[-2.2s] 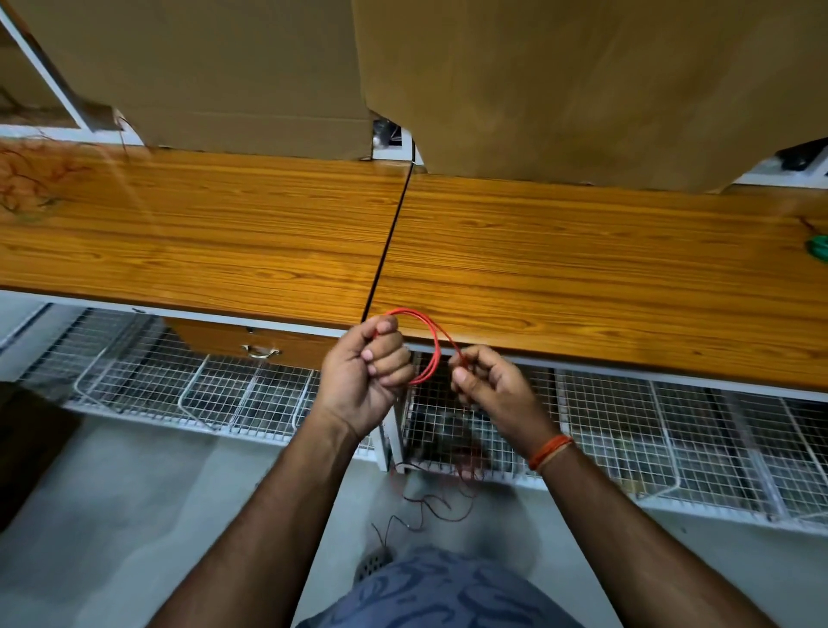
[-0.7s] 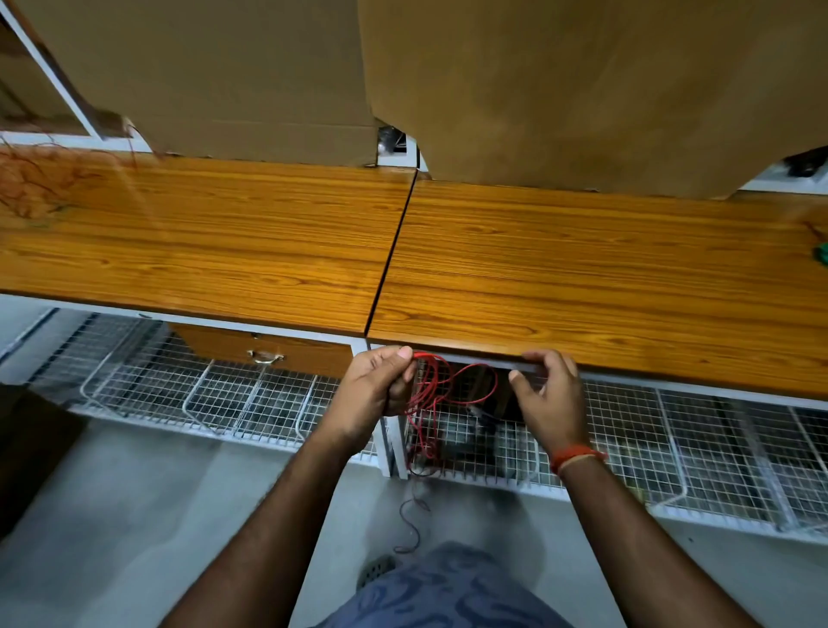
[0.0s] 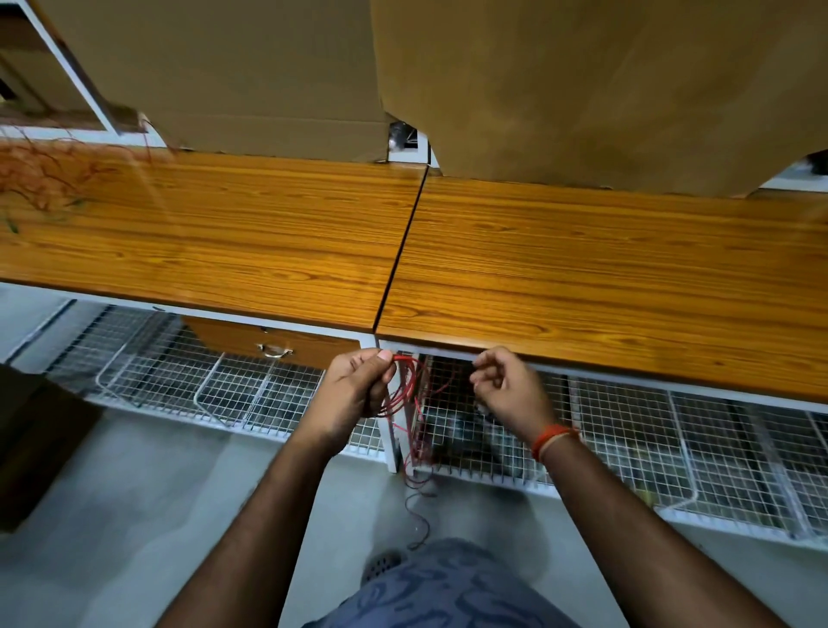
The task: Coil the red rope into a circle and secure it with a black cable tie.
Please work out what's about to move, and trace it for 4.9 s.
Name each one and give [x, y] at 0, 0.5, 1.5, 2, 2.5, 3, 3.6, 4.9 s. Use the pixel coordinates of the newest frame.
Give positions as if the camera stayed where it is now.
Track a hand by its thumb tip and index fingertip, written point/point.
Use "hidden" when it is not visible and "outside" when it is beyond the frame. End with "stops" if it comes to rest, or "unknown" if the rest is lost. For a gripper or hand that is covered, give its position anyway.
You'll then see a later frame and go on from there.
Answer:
red rope: [405, 386] [396, 394] [367, 342] [321, 317] [379, 347] [380, 359] [360, 350] [539, 380]
left hand: [391, 353]/[384, 382] [380, 361]/[368, 390] [344, 308]/[353, 341] [279, 294]/[297, 310] [355, 312]/[366, 338] [350, 322]/[355, 344] [327, 326]/[334, 333] [522, 337]/[559, 366]
right hand: [483, 380]/[477, 377] [476, 425]/[441, 399] [499, 333]/[480, 326] [507, 426]/[493, 428] [466, 390]/[453, 383] [449, 384]/[444, 387] [480, 424]/[476, 423] [558, 328]/[546, 351]

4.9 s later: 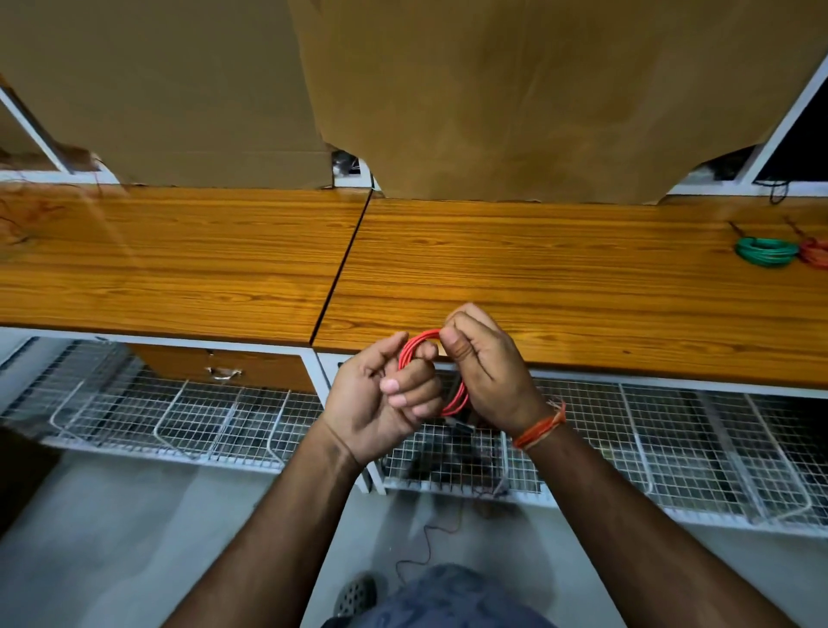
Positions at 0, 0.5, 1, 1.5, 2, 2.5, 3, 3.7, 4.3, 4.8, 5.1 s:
red rope: [431, 372] [373, 344] [323, 337] [346, 355] [347, 359] [395, 366] [404, 363] [329, 397] [231, 364] [259, 371] [286, 383]
left hand: [413, 334]/[437, 356] [344, 309]/[345, 323] [296, 299]/[320, 321] [326, 323]/[340, 357] [300, 325]/[302, 354] [361, 340]/[367, 371] [368, 340]/[379, 372] [289, 358]/[285, 390] [193, 336]/[194, 349] [256, 342]/[267, 373] [268, 340]/[271, 375]
right hand: [447, 324]/[443, 347] [434, 374]/[429, 373] [376, 376]/[366, 371] [347, 318]/[347, 300] [438, 405]/[440, 420] [439, 412]/[436, 423] [437, 454]/[432, 470] [397, 471]/[402, 479] [361, 445]/[350, 441] [267, 369]/[258, 358] [295, 346]/[293, 335]

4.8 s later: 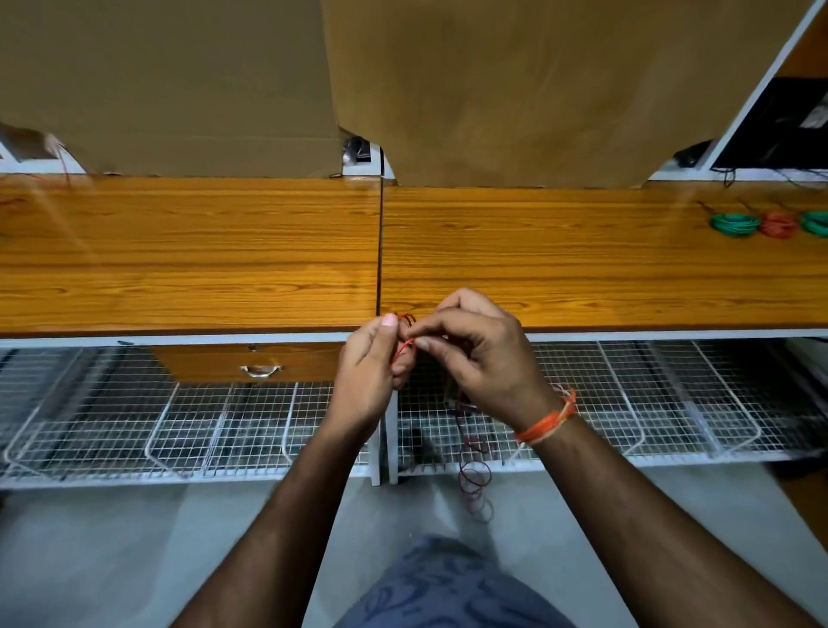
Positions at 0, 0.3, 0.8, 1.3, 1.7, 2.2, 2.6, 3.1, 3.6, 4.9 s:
red rope: [406, 342] [443, 349] [529, 326] [581, 333] [489, 319] [518, 322] [526, 334] [519, 338] [515, 339] [495, 338]
left hand: [390, 316]/[409, 344] [424, 309]/[432, 342] [499, 290]/[542, 320] [561, 298]/[584, 316] [466, 298]/[483, 306] [508, 303]/[517, 334] [507, 301]/[519, 330] [504, 302]/[532, 331] [498, 303]/[509, 329] [465, 314]/[489, 342]
right hand: [423, 338]/[413, 327] [446, 314]/[438, 304] [547, 280]/[534, 316] [584, 292]/[578, 323] [584, 365]/[585, 359] [543, 327]/[539, 314] [522, 299]/[510, 289] [539, 284]/[518, 312] [519, 298]/[514, 320] [506, 311]/[498, 303]

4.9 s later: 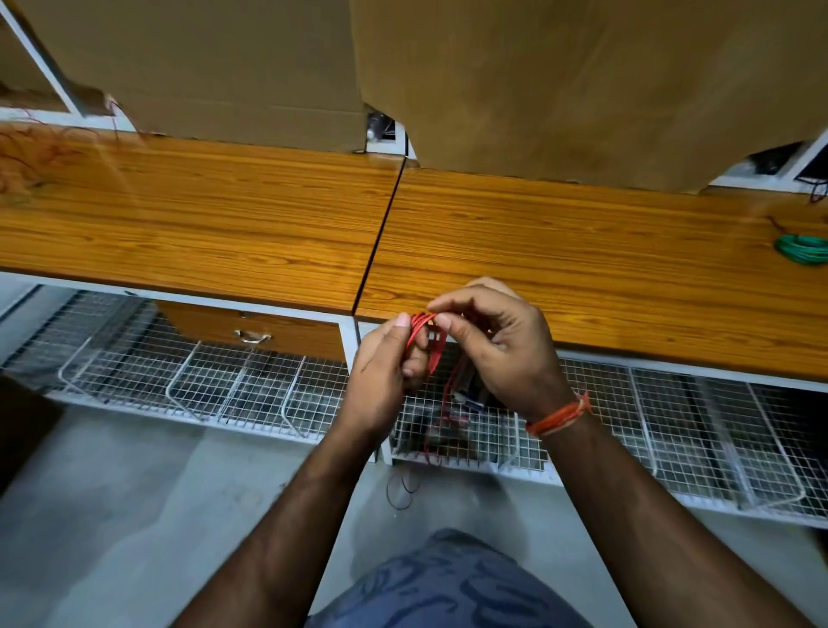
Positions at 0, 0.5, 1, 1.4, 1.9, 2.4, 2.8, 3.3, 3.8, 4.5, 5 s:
red rope: [427, 344] [444, 358] [414, 380] [364, 364] [297, 336] [339, 367] [356, 373] [426, 361] [535, 358] [484, 324] [537, 340]
left hand: [403, 314]/[423, 347] [428, 330]/[435, 364] [399, 341]/[415, 369] [337, 331]/[336, 352] [268, 313]/[280, 329] [331, 336]/[343, 367] [341, 333]/[342, 364] [408, 316]/[425, 352] [526, 309]/[538, 350] [445, 294]/[471, 310] [513, 312]/[534, 347]
right hand: [442, 317]/[432, 308] [460, 312]/[446, 338] [433, 326]/[439, 362] [433, 371]/[433, 367] [398, 427]/[389, 420] [348, 353]/[342, 343] [368, 334]/[365, 322] [450, 302]/[438, 341] [564, 293]/[538, 332] [592, 384]/[582, 380] [556, 355]/[549, 336]

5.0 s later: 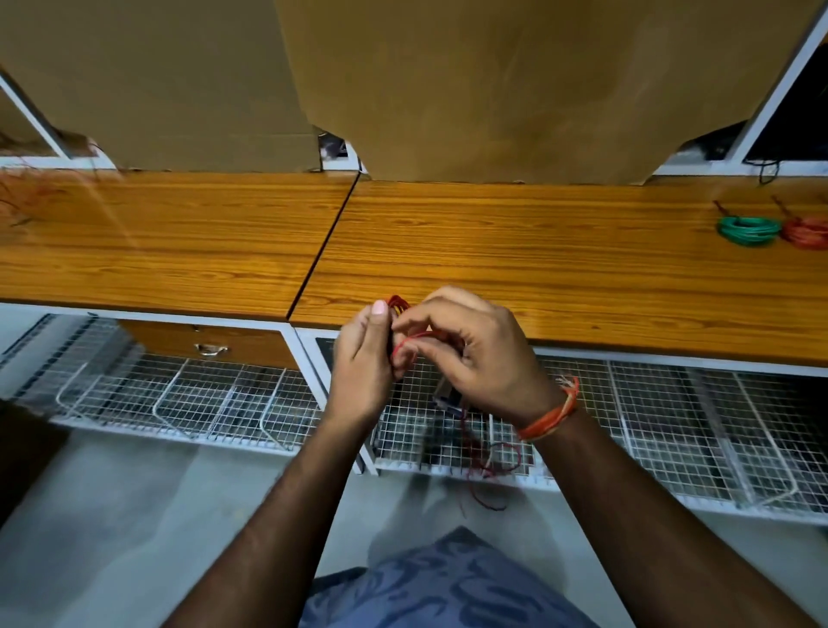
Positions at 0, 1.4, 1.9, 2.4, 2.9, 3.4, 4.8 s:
red rope: [399, 326] [315, 306] [311, 309] [292, 294] [315, 310] [364, 327] [333, 281]
left hand: [381, 302]/[401, 333] [289, 273]/[315, 301] [282, 276]/[286, 297] [263, 269]/[269, 278] [307, 283]/[336, 315] [357, 318]/[378, 344] [307, 246]/[308, 258]
right hand: [414, 339]/[403, 321] [337, 259]/[338, 302] [337, 311]/[347, 338] [397, 328]/[388, 318] [326, 360]/[348, 359] [395, 289]/[392, 291] [367, 347]/[367, 353]

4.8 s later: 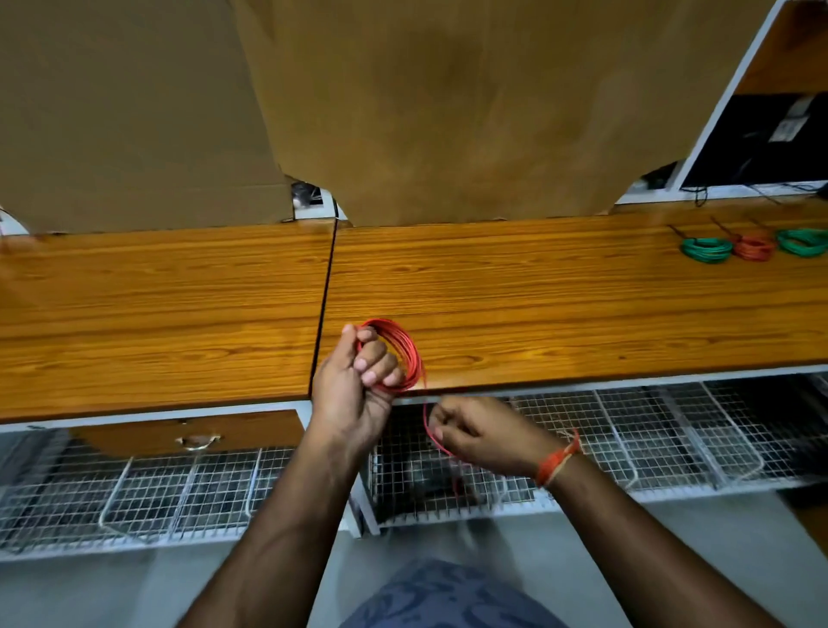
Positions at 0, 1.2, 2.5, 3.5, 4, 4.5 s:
red rope: [391, 356] [374, 385] [749, 440] [784, 295] outside outside
left hand: [358, 322]/[372, 337] [360, 355]/[377, 390] [700, 386]/[726, 417] [746, 270]/[777, 277] outside outside
right hand: [435, 422]/[435, 429] [374, 410]/[372, 415] outside/[816, 443] [807, 326]/[798, 321] outside outside

